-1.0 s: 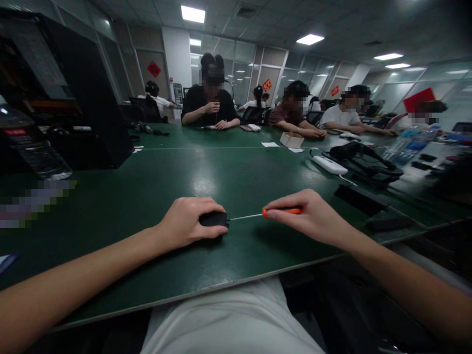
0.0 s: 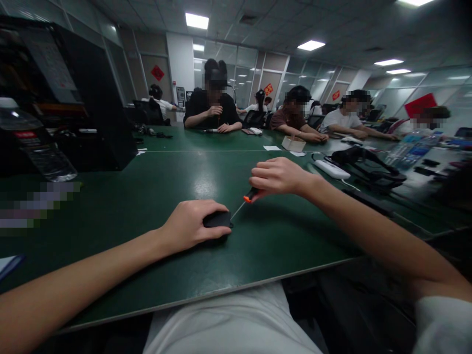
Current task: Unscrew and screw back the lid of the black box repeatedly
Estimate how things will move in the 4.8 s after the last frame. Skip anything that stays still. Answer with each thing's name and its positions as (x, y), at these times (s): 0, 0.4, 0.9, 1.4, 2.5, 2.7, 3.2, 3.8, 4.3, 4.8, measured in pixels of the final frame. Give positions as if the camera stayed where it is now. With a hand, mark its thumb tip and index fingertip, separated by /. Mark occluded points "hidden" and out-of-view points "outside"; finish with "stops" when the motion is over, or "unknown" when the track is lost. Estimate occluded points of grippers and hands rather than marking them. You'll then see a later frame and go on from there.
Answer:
orange and black screwdriver: (248, 198) (242, 199) (246, 196) (242, 200) (231, 205) (229, 204) (222, 195) (215, 198) stops
left hand: (229, 231)/(228, 215) (226, 231)/(228, 213) (219, 221)/(220, 210) (224, 220)/(223, 208) (202, 226)/(209, 208) (202, 224)/(207, 206) stops
right hand: (250, 199)/(257, 185) (243, 205)/(249, 195) (245, 202)/(254, 193) (241, 202)/(248, 197) (234, 209)/(236, 206) (231, 209)/(234, 207) (219, 199)/(223, 193) (212, 198)/(210, 195) (214, 199)/(213, 196) (216, 199)/(217, 197)

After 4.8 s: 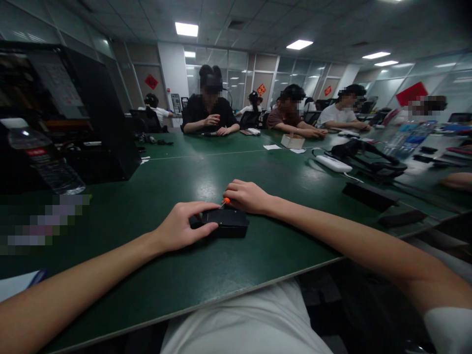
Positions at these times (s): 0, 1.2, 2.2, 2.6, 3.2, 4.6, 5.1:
orange and black screwdriver: (226, 201) (226, 201) (226, 200) (223, 199) (218, 195) (222, 196) (222, 196)
flat black box lid: (226, 217) (221, 211) (203, 178) (201, 181) (199, 180) (194, 179) (195, 180)
left hand: (215, 224)/(220, 209) (214, 217)/(218, 199) (197, 190)/(212, 192) (199, 189)/(208, 193) (197, 188)/(207, 189) (200, 190)/(203, 187) (200, 191)/(204, 189)
right hand: (225, 201)/(225, 199) (228, 205)/(225, 202) (223, 208)/(216, 198) (227, 202)/(215, 194) (232, 198)/(218, 194) (223, 201)/(217, 192) (223, 201)/(214, 199)

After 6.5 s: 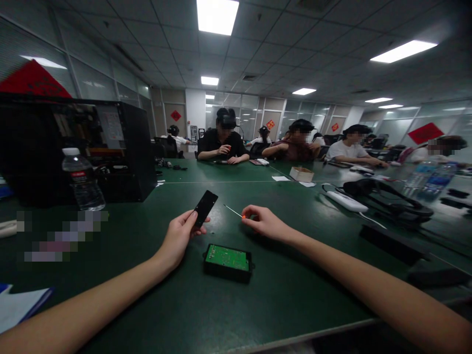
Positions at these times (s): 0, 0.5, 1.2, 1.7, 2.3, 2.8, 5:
orange and black screwdriver: (243, 217) (243, 219) (232, 233) stops
black box with green circuit board: (228, 263) (228, 263) (228, 263) (225, 257) (229, 262) (229, 261) (339, 210)
flat black box lid: (204, 208) (221, 215) (231, 235) (224, 248) (228, 251) (228, 250) (221, 227)
left hand: (201, 211)/(206, 214) (214, 224)/(220, 218) (223, 253)/(225, 219) (222, 264)/(226, 230) (222, 262)/(228, 244) (223, 261)/(229, 245) (213, 224)/(210, 224)
right hand: (241, 220)/(241, 219) (244, 218)/(244, 217) (238, 243)/(234, 228) (238, 256)/(229, 244) (242, 262)/(233, 248) (242, 255)/(236, 247) (328, 198)/(332, 194)

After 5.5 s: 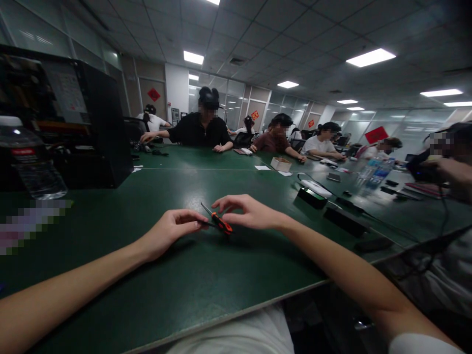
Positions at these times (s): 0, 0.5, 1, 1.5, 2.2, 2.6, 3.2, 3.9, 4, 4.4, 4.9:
flat black box lid: (209, 222) (280, 168) (312, 192) stops
closed black box: (345, 220) (345, 220) (345, 220) (345, 220) (345, 220) (345, 220) (345, 220) (337, 220) (333, 218) (270, 214) (213, 245)
left hand: (204, 224)/(208, 221) (207, 223)/(208, 211) (207, 224)/(210, 220) (207, 226)/(211, 223) (207, 227)/(210, 225) (207, 227)/(209, 226) (204, 222)/(206, 225) (207, 223)/(207, 227) (207, 223)/(206, 228) (207, 227)/(209, 228) (209, 241)/(218, 226)
right hand: (224, 218)/(221, 214) (274, 177)/(273, 172) (307, 190)/(311, 190) (308, 190)/(313, 191) (305, 192)/(306, 188) (303, 192)/(305, 188) (330, 206)/(341, 207) (333, 216)/(346, 216) (333, 217)/(346, 216) (285, 227)/(292, 223) (212, 239)/(219, 236)

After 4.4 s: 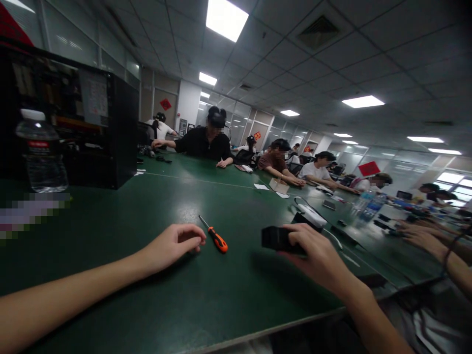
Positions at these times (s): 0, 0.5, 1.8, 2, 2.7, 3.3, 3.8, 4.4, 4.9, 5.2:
orange and black screwdriver: (212, 232) (212, 232) (244, 221) (244, 221) (242, 227) (240, 233) (242, 227) (238, 231) (234, 236) (230, 233)
closed black box: (285, 239) (212, 262) (224, 267) (225, 267) (224, 267) (224, 269) (225, 266) (225, 267) (226, 269) (229, 270)
left hand: (206, 241)/(207, 243) (207, 256)/(216, 241) (223, 274)/(231, 254) (223, 273)/(230, 252) (223, 274)/(230, 253) (223, 276)/(230, 254) (223, 273)/(229, 252) (223, 278)/(230, 256) (225, 276)/(230, 255) (223, 260)/(231, 266)
right hand: (282, 251)/(290, 248) (210, 255)/(216, 253) (247, 208)/(240, 209) (248, 208)/(241, 207) (241, 223)/(240, 226) (246, 229)/(233, 233) (241, 224)/(237, 228) (240, 227)/(235, 230) (236, 232)/(230, 240) (231, 242)/(220, 231)

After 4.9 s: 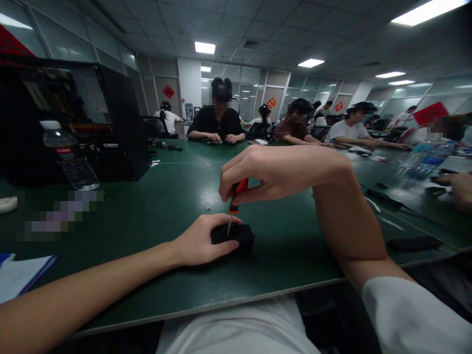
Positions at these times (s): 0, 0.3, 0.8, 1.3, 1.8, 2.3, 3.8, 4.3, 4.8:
orange and black screwdriver: (234, 206) (234, 204) (233, 210) (228, 212) (232, 214) (231, 207) (275, 212) (271, 214) (269, 216)
left hand: (237, 245)/(242, 226) (232, 231)/(241, 236) (231, 233)/(235, 241) (231, 233)/(236, 240) (232, 233)/(238, 239) (231, 230)/(237, 237) (238, 232)/(236, 225) (235, 226)/(235, 224) (237, 233)/(235, 224)
right hand: (236, 202)/(231, 211) (230, 212)/(219, 203) (227, 200)/(228, 193) (231, 199)/(227, 197) (233, 212)/(231, 212) (231, 208)/(217, 200) (279, 209)/(283, 209) unknown

